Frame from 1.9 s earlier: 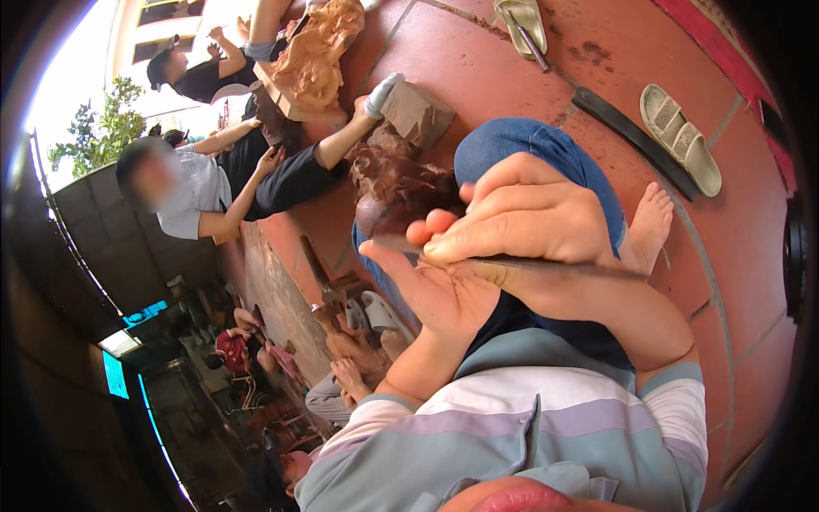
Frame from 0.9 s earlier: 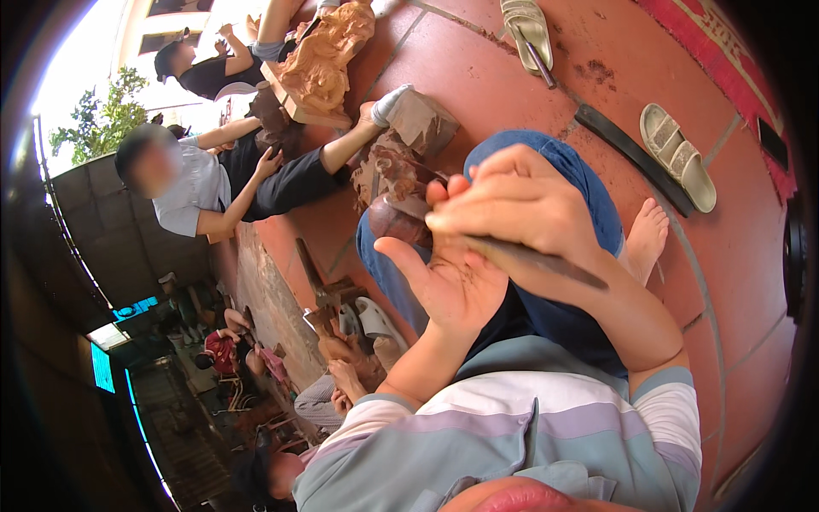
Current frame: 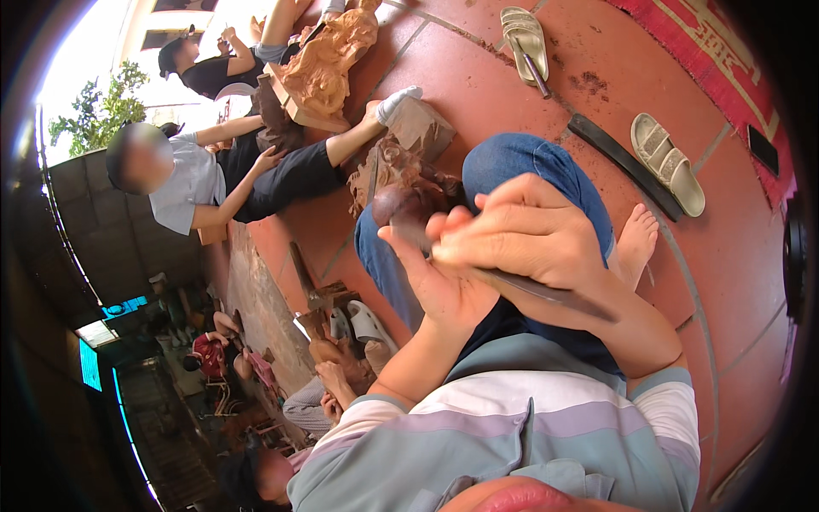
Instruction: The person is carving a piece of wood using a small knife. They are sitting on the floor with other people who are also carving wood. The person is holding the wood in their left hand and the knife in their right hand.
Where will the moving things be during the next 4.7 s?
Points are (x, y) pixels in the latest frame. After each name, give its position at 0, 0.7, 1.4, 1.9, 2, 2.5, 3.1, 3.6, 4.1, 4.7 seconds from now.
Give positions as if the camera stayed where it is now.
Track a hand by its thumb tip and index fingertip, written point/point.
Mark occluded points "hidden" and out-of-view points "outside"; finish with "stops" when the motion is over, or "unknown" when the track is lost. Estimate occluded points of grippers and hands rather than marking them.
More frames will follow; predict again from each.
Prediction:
flat metal carving knife: (505, 276) (494, 235) (498, 264) (491, 252) (503, 258) (499, 249) (507, 253) (531, 274) (554, 217) (512, 232)
left hand: (366, 248)/(427, 210) (384, 222)/(438, 174) (378, 236)/(436, 192) (387, 233)/(433, 193) (386, 231)/(432, 193) (383, 236)/(437, 188) (389, 237)/(440, 195) (452, 268)/(457, 216) (403, 203)/(399, 184) (383, 237)/(447, 226)
right hand: (472, 270)/(454, 247) (467, 242)/(452, 213) (467, 256)/(452, 233) (461, 242)/(444, 222) (464, 239)/(446, 220) (466, 231)/(451, 209) (469, 243)/(453, 219) (493, 280)/(475, 255) (520, 215)/(509, 198) (479, 229)/(471, 208)

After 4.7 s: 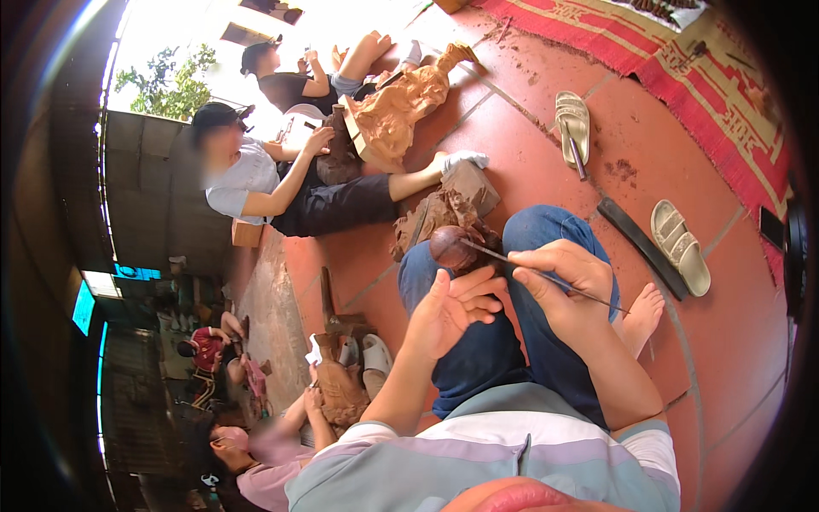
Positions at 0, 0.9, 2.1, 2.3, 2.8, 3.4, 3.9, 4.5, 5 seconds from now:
flat metal carving knife: (544, 275) (540, 295) (538, 275) (527, 256) (593, 284) (596, 272) (517, 295) (492, 328) (553, 275)
left hand: (437, 267)/(491, 270) (443, 261)/(500, 241) (455, 253)/(513, 238) (450, 248)/(502, 233) (482, 308)/(516, 298) (438, 246)/(446, 238) (505, 298)/(525, 300) (522, 326)/(540, 324) (529, 392)/(532, 383)
right hand: (519, 269)/(517, 252) (517, 286)/(513, 267) (522, 271)/(516, 254) (515, 262)/(508, 245) (570, 285)/(571, 263) (580, 258)/(574, 254) (509, 285)/(498, 275) (490, 317)/(481, 302) (619, 260)/(618, 241)

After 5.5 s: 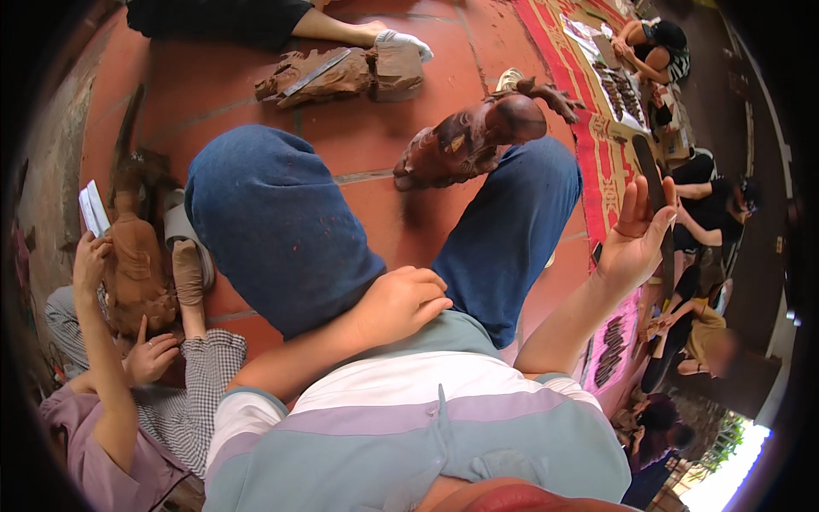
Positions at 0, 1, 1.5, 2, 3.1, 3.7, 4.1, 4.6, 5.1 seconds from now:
flat metal carving knife: (653, 189) (543, 213) (544, 200) (553, 189) (559, 198) (563, 197) (556, 202) (549, 203) (541, 203)
left hand: (444, 306)/(439, 302) (480, 234)/(479, 192) (498, 258)/(482, 174) (517, 255)/(505, 170) (516, 255)/(506, 170) (513, 251)/(502, 166) (511, 249)/(506, 167) (508, 242)/(501, 162) (504, 248)/(493, 162)
right hand: (673, 216)/(664, 183) (516, 188)/(530, 191) (519, 180)/(532, 183) (529, 174)/(538, 178) (527, 176)/(537, 181) (527, 176)/(537, 184) (525, 175)/(533, 182) (521, 177)/(530, 181) (514, 175)/(523, 181)

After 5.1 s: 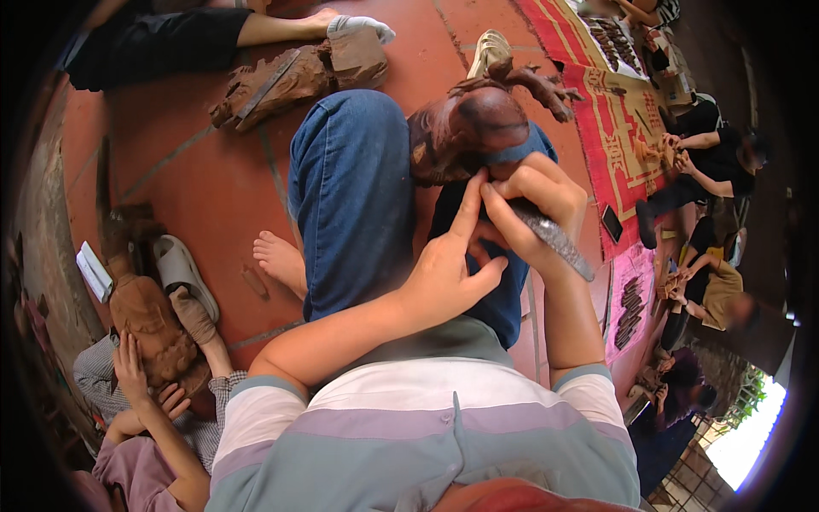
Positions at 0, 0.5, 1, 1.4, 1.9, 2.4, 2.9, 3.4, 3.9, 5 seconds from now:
flat metal carving knife: (531, 220) (523, 223) (525, 226) (520, 234) (518, 232) (528, 218) (534, 219) (541, 222) stops
right hand: (495, 189)/(507, 195) (488, 198)/(499, 202) (490, 204)/(499, 204) (487, 204)/(495, 205) (484, 203)/(491, 203) (492, 193)/(503, 199) (499, 196)/(507, 201) stops

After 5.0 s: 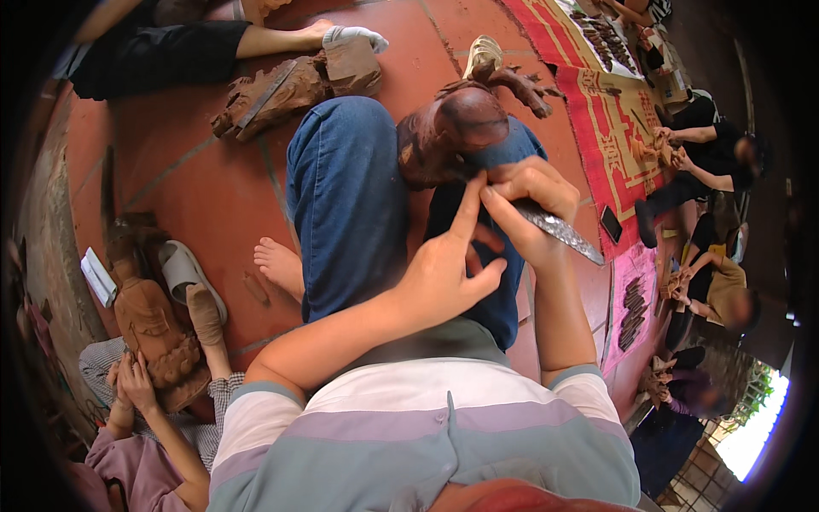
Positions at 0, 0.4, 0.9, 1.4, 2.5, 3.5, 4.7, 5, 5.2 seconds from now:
flat metal carving knife: (532, 215) (525, 217) (525, 210) (525, 208) (634, 260) (670, 282) (515, 174) (502, 193) (494, 191)
dark reddish wooden statue: (454, 129) (454, 129) (454, 129) (454, 129) (454, 129) (454, 129) (396, 129) (417, 148) (395, 154)
left hand: (490, 268)/(468, 172) (490, 267)/(473, 174) (494, 262)/(476, 168) (492, 263)/(469, 167) (450, 136)/(465, 62) outside (391, 86)/(380, 35) (443, 109)/(451, 59) (431, 91)/(408, 47)
right hand: (492, 193)/(500, 197) (490, 193)/(500, 198) (493, 191)/(502, 196) (490, 189)/(501, 196) (643, 265)/(640, 267) (676, 301)/(677, 288) (517, 158)/(513, 159) (500, 178)/(496, 179) (490, 179)/(488, 181)

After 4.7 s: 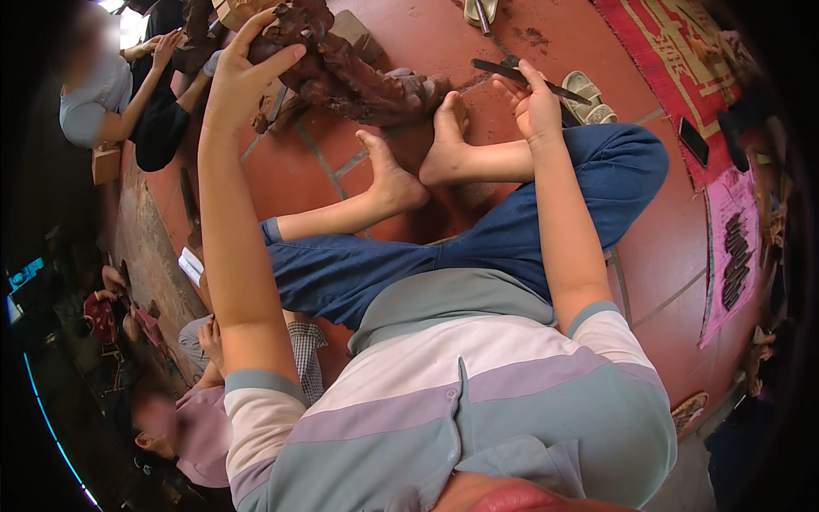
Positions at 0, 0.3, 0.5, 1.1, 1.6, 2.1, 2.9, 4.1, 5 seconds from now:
flat metal carving knife: (531, 82) (528, 108) (514, 107) (503, 112) (504, 113) (461, 123) (429, 111) (414, 129) (421, 131)
dark reddish wooden statue: (348, 74) (354, 81) (347, 93) (339, 88) (318, 136) (327, 98) (334, 78) (322, 80) (324, 84)
left hand: (304, 47)/(288, 17) (337, 42)/(315, 5) (331, 34)/(289, 18) (333, 36)/(296, 19) (264, 98)/(228, 107) (283, 7)/(252, 23) outside outside outside
right hand: (525, 63)/(523, 67) (517, 92)/(517, 95) (503, 94)/(504, 98) (490, 99)/(493, 104) (488, 100)/(488, 107) (436, 118)/(440, 119) (399, 113)/(404, 110) (385, 128)/(389, 125) (389, 129)/(392, 125)

